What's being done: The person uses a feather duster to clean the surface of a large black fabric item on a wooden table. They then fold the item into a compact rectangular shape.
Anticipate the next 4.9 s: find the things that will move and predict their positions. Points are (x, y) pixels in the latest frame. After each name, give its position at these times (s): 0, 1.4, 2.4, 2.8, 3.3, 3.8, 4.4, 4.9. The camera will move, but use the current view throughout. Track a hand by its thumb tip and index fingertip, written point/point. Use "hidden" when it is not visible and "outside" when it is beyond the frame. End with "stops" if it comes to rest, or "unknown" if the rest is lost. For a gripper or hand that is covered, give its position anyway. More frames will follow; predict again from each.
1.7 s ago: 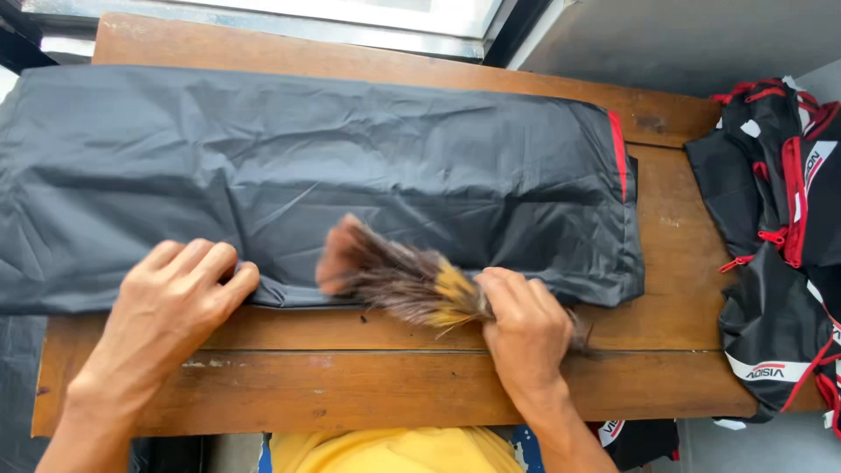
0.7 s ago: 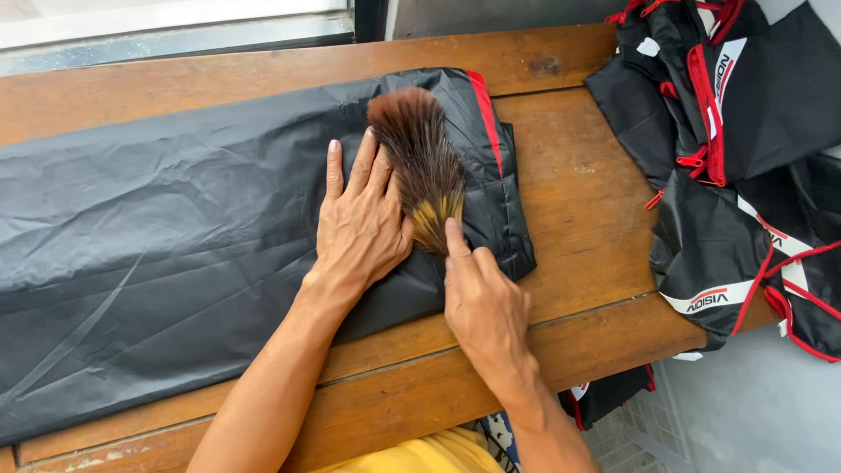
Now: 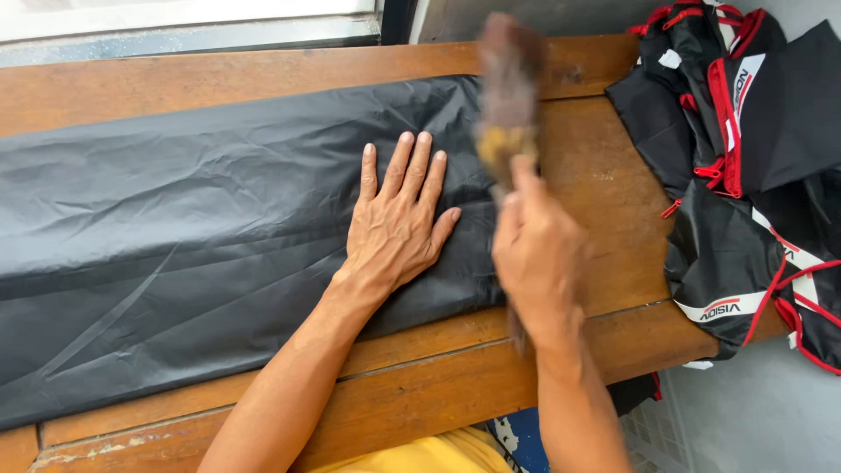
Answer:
brown and yellow feather duster: (507, 147) (547, 159) (533, 185) (505, 189) (531, 183) (530, 192) (462, 185) (372, 204)
left hand: (462, 213)/(445, 157) (422, 192)/(414, 144) (376, 190)/(368, 148) (351, 187)/(344, 138) (349, 188)/(340, 139) (352, 188)/(343, 139) (347, 190)/(336, 140) (328, 178)/(308, 122)
right hand: (509, 206)/(509, 164) (545, 204)/(546, 170) (523, 244)/(537, 205) (481, 294)/(508, 250) (528, 269)/(533, 227) (535, 280)/(535, 245) (476, 271)/(476, 232) (416, 290)/(406, 250)

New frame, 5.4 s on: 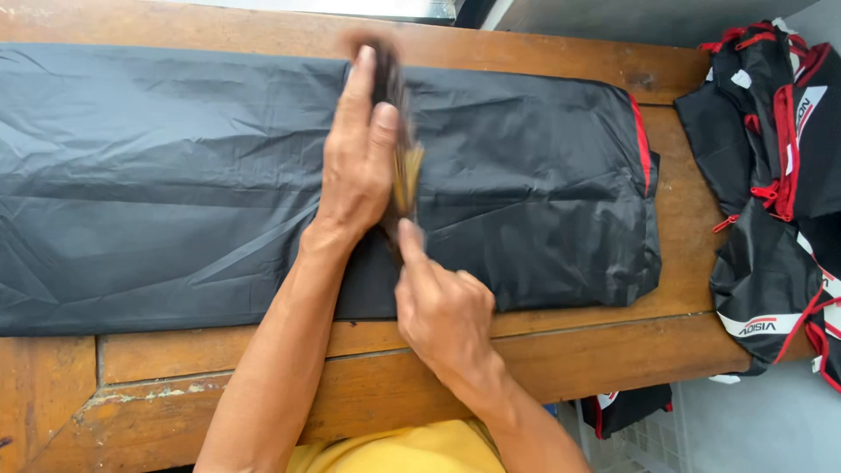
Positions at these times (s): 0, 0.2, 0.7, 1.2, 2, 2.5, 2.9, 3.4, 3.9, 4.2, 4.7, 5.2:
brown and yellow feather duster: (405, 171) (489, 113) (515, 169) (362, 192) (371, 110) (325, 118) (209, 147) (141, 136) (181, 169) (241, 181) outside (62, 181)
large black fabric item with red trim: (300, 191) (300, 191) (300, 191) (300, 191) (316, 191) (390, 193) (345, 194) (305, 203) stops
left hand: (383, 109)/(363, 53) (310, 87)/(305, 41) (293, 87)/(299, 42) (287, 87)/(295, 48) (373, 150)/(375, 143) (331, 150)/(326, 128) (210, 160)/(198, 131) (170, 149)/(143, 145) (229, 225)/(139, 177) (252, 270)/(231, 233) (70, 289)/(27, 262) (105, 275)/(75, 243)
right hand: (423, 265)/(421, 214) (487, 199)/(493, 156) (508, 264)/(518, 222) (348, 300)/(339, 255) (397, 105)/(413, 74) (412, 116)/(425, 73) (351, 106)/(370, 65) (264, 110)/(282, 62) (337, 74)/(351, 41) (332, 73)/(348, 33) (267, 97)/(286, 50) (265, 103)/(278, 62)

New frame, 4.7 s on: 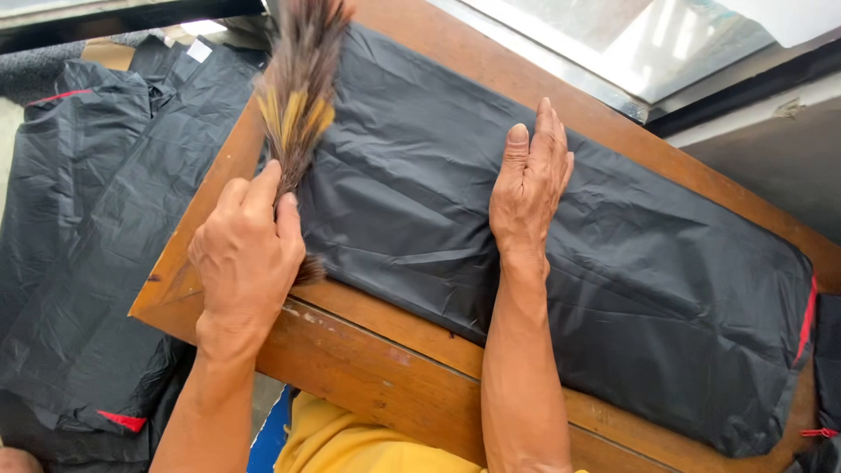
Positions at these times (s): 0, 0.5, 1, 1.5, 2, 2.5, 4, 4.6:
brown and yellow feather duster: (294, 116) (342, 123) (413, 260) (399, 245) (203, 177) (296, 153) (587, 264) (630, 316)
large black fabric item with red trim: (484, 217) (484, 217) (484, 217) (484, 217) (484, 217) (484, 217) (496, 225) (450, 207)
left hand: (297, 202)/(284, 168) (321, 204)/(319, 169) (359, 326)/(366, 299) (336, 325)/(350, 294) (201, 267)/(198, 241) (291, 245)/(281, 220) (515, 214)/(522, 158) (584, 287)/(601, 232)
right hand: (520, 135)/(544, 104) (508, 136)/(529, 108) (506, 139)/(520, 113) (517, 137)/(519, 116) (512, 141)/(517, 120) (519, 141)/(530, 118) (558, 341)/(587, 304) (623, 393)/(644, 358)

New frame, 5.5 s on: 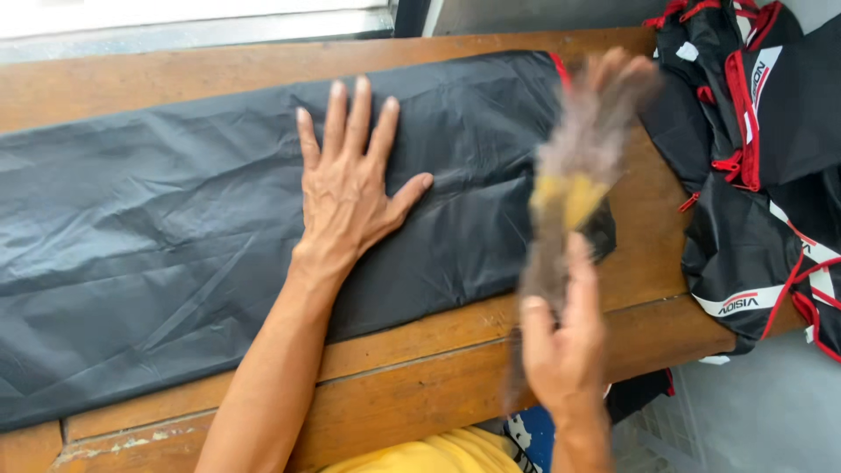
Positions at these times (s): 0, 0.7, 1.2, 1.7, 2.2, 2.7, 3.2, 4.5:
brown and yellow feather duster: (569, 194) (505, 127) (511, 136) (472, 258) (507, 267) (452, 241) (437, 418) hidden
left hand: (428, 175)/(390, 105) (421, 180)/(396, 119) (426, 179)/(400, 113) (416, 182)/(403, 117) (396, 157)/(387, 110) (338, 347)/(349, 297) (305, 335)/(331, 314) (305, 314)/(317, 322)
right hand: (536, 297)/(571, 242) (514, 204)/(510, 175) (526, 224)/(526, 188) (527, 324)/(515, 300) (529, 356)/(530, 324) (498, 334)/(499, 293) (518, 447)/(494, 418) (310, 358)/(315, 346)

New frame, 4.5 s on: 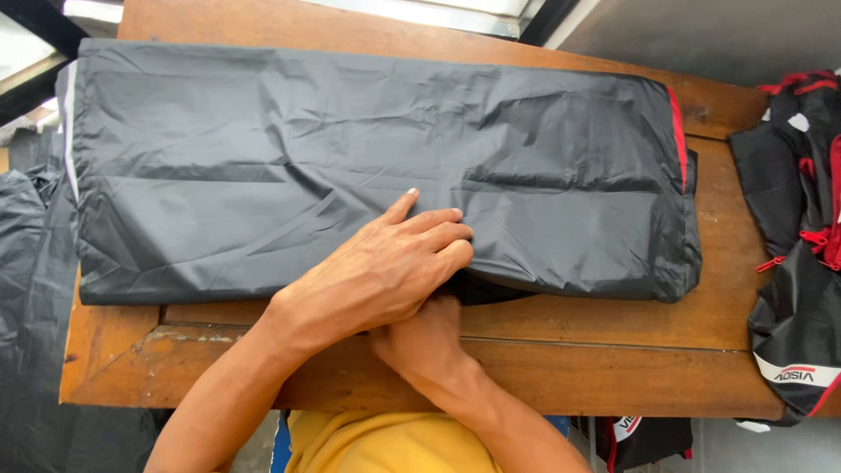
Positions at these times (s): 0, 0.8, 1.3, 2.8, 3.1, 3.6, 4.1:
brown and yellow feather duster: hidden hidden (441, 334) (587, 165) (594, 135) (568, 210) (575, 242)
large black fabric item with red trim: (381, 177) (379, 175) (357, 183) (353, 192) stops
left hand: (432, 255)/(440, 266) (428, 255)/(432, 265) (445, 290)/(440, 266) (547, 201)/(539, 140) (548, 201)/(535, 139) (549, 202)/(543, 143) (548, 206)/(541, 149)
right hand: (398, 305)/(405, 296) (610, 309)/(617, 330) (486, 386)/(482, 345) (598, 251)/(602, 221) (594, 224)/(592, 188) (589, 286)/(594, 250) (592, 319)/(593, 285)

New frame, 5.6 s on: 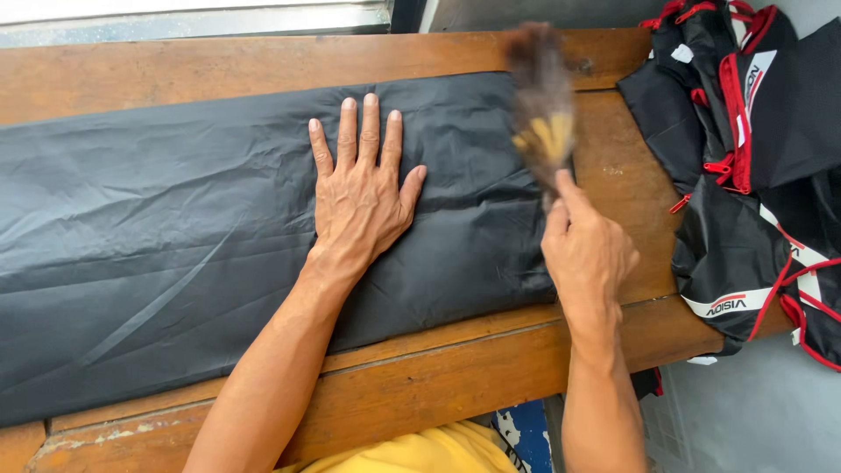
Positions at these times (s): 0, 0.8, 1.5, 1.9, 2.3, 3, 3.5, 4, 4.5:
brown and yellow feather duster: (545, 134) (499, 245) (439, 180) (495, 133) (372, 178) (505, 160) (430, 168) (65, 363) (502, 165)
large black fabric item with red trim: (236, 236) (236, 236) (236, 236) (236, 236) (236, 236) (243, 242) (251, 244) (231, 267) (212, 253)
left hand: (423, 167)/(396, 114) (430, 171)/(398, 113) (429, 177)/(406, 114) (351, 160)/(338, 109) (353, 166)/(335, 109) (342, 170)/(327, 119) (279, 166)/(239, 103) (228, 189)/(173, 118) (261, 220)/(228, 154)
right hand: (562, 208)/(557, 179) (538, 322)/(538, 321) (474, 268)/(473, 233) (507, 212)/(502, 176) (434, 244)/(418, 214) (515, 241)/(518, 208) (451, 250)/(448, 211) (219, 381)/(175, 354) (518, 245)/(529, 215)

